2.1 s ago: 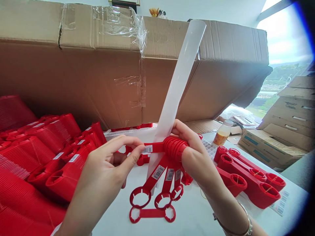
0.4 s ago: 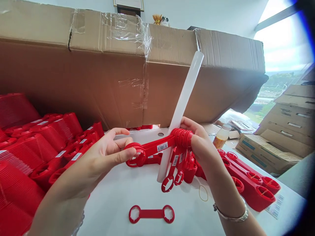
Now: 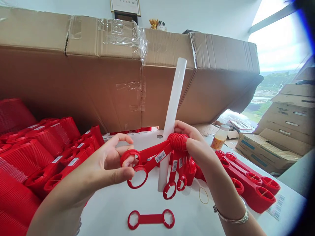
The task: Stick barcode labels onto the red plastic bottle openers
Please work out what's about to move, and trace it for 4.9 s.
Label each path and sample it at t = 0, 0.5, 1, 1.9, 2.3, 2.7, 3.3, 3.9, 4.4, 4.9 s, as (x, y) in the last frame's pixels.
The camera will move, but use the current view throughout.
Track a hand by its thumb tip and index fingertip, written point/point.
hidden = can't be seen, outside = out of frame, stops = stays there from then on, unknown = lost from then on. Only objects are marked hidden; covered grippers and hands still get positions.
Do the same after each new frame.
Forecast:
bunch of red plastic bottle openers: (170, 155) (165, 159) (154, 182) (166, 148) (170, 154) (169, 162) (153, 175) (154, 168) (166, 157) (173, 159)
white strip of barcode labels: (171, 121) (159, 127) (103, 139) (125, 155) (161, 158) (163, 166) (149, 175) (150, 169) (162, 162) (164, 166)
small barcode label: (160, 157) (151, 157) (141, 185) (162, 126) (160, 144) (155, 161) (142, 176) (145, 169) (153, 155) hidden
left hand: (140, 169)/(133, 146) (134, 153)/(127, 147) (102, 127)/(110, 128) (144, 154)/(136, 142) (157, 168)/(158, 175) (129, 162)/(138, 167) (128, 132)/(121, 132) (124, 131)/(122, 136) (132, 142)/(125, 129) (118, 136)/(120, 125)
right hand: (169, 139)/(161, 129) (163, 145)/(154, 141) (157, 166)/(142, 168) (166, 133)/(165, 122) (164, 139)/(159, 127) (163, 145)/(152, 138) (163, 168)/(144, 161) (163, 163)/(147, 158) (164, 140)/(153, 135) (164, 144)/(161, 144)

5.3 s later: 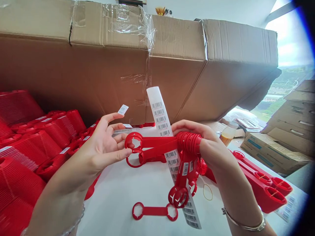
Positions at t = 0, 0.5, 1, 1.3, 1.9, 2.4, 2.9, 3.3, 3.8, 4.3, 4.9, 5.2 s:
bunch of red plastic bottle openers: (182, 154) (180, 155) (183, 155) (183, 155) (179, 154) (178, 155) (174, 159) (178, 158) (181, 157) (184, 161) (184, 164) (183, 168)
white strip of barcode labels: (172, 159) (170, 158) (171, 157) (172, 157) (168, 156) (167, 158) (161, 161) (166, 158) (170, 161) (166, 154) (174, 169) (171, 175)
small barcode label: (123, 109) (149, 143) (163, 147) (163, 147) (160, 143) (159, 142) (158, 141) (158, 141) (159, 152) (158, 159) (162, 162) (159, 171)
small barcode label: (127, 126) (140, 188) (155, 185) (154, 184) (132, 144) (116, 112) (118, 112) (111, 110) (118, 121) (115, 118) (138, 138) (150, 149)
left hand: (135, 147)/(123, 118) (143, 140)/(139, 150) (159, 146)/(158, 157) (160, 145)/(158, 157) (157, 141)/(142, 158) (154, 142)/(129, 138) (153, 143)/(136, 135) (142, 138)/(121, 132) (126, 132)/(98, 121) (124, 132)/(94, 118) (135, 137)/(131, 134) (145, 148)/(144, 151)
right hand: (176, 140)/(170, 135) (174, 138)/(166, 128) (178, 138)/(168, 128) (178, 138)/(168, 128) (175, 138)/(168, 131) (173, 140)/(168, 130) (167, 143)/(164, 134) (172, 141)/(168, 131) (174, 142)/(170, 138) (175, 151)/(169, 142) (176, 147)/(168, 147) (172, 154)/(164, 153)

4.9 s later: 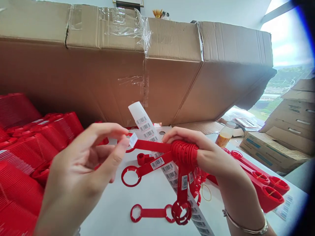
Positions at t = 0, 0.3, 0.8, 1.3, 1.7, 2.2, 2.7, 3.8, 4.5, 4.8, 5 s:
bunch of red plastic bottle openers: (180, 165) (178, 169) (177, 171) (177, 171) (176, 172) (177, 171) (177, 171) (169, 163) (173, 159) (168, 163) (162, 169)
white strip of barcode labels: (169, 170) (167, 176) (165, 178) (165, 177) (165, 177) (165, 177) (165, 178) hidden (168, 167) (164, 171) (155, 174)
small barcode label: (157, 163) (155, 172) (154, 175) (153, 174) (153, 174) (152, 174) (153, 174) hidden (161, 165) (156, 167) (150, 175)
small barcode label: (133, 140) (145, 150) (149, 160) (149, 157) (149, 158) (149, 158) (149, 157) hidden (156, 160) (152, 161) (145, 168)
left hand: (129, 139)/(126, 136) (140, 150)/(139, 153) (142, 157)/(145, 160) (144, 154)/(147, 156) (144, 155)/(146, 157) (145, 156)/(146, 155) (145, 155)/(146, 155) (127, 134)/(129, 137) (134, 155)/(124, 134) (137, 156)/(130, 137) (133, 129)/(128, 130)
right hand: (171, 148)/(164, 148) (167, 155)/(159, 154) (170, 159)/(158, 157) stops

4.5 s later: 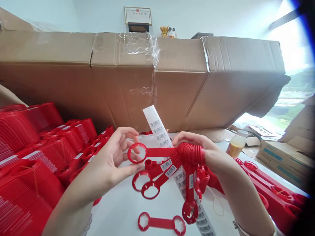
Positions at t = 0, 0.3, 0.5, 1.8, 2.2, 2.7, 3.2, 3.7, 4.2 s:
bunch of red plastic bottle openers: (183, 165) (178, 169) (172, 175) (173, 168) (184, 165) (186, 170) (184, 171) (182, 170) (181, 168)
white strip of barcode labels: (178, 173) (174, 177) (166, 179) (168, 174) (184, 177) (182, 183) (180, 183) (178, 183) (178, 180)
small barcode label: (171, 171) (166, 173) (160, 179) (162, 171) (172, 168) (173, 178) (170, 177) (168, 176) (169, 172)
small barcode label: (166, 165) (162, 167) (155, 173) (157, 166) (168, 161) (166, 171) (165, 170) (163, 168) (163, 165)
small barcode label: hidden hidden hidden hidden (155, 147) (164, 157) (163, 156) (161, 156) (162, 152)
left hand: (147, 160)/(138, 140) (149, 160)/(142, 143) (145, 136)/(140, 136) (143, 137)/(138, 145) (150, 146)/(147, 156) (160, 156)/(159, 161) (158, 155)/(158, 159) (158, 152)/(152, 160) (156, 143)/(139, 151)
right hand: (177, 151)/(175, 149) (175, 154)/(168, 156) (175, 166)/(160, 163) (179, 165)/(164, 160) (180, 149)/(174, 149) (189, 161)/(175, 156) (188, 162)/(173, 156) (181, 158)/(169, 155) (178, 155)/(170, 152)

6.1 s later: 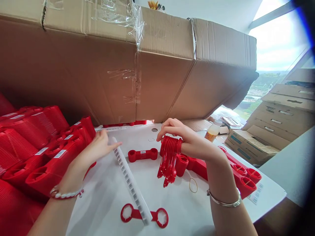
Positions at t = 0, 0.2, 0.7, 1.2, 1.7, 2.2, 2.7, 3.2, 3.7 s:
bunch of red plastic bottle openers: (169, 156) (164, 159) (156, 154) (152, 149) (157, 159) (152, 156) (152, 151) (155, 149) (153, 145)
white strip of barcode labels: (130, 180) (127, 192) stops
left hand: (125, 142)/(114, 134) (155, 174)/(153, 144) (157, 160)/(157, 161) (153, 144)/(155, 154) (151, 144)/(157, 151) (150, 149)/(165, 151) (159, 161)/(161, 153) (156, 147)/(157, 151) (158, 147)/(158, 151)
right hand: (170, 142)/(159, 145) (161, 144)/(153, 147) (155, 143)/(151, 145) (150, 135)/(149, 136) (152, 138)/(152, 140) (150, 137)/(150, 134) (152, 133)/(152, 136) (156, 137)/(156, 138) (153, 135)/(154, 133)

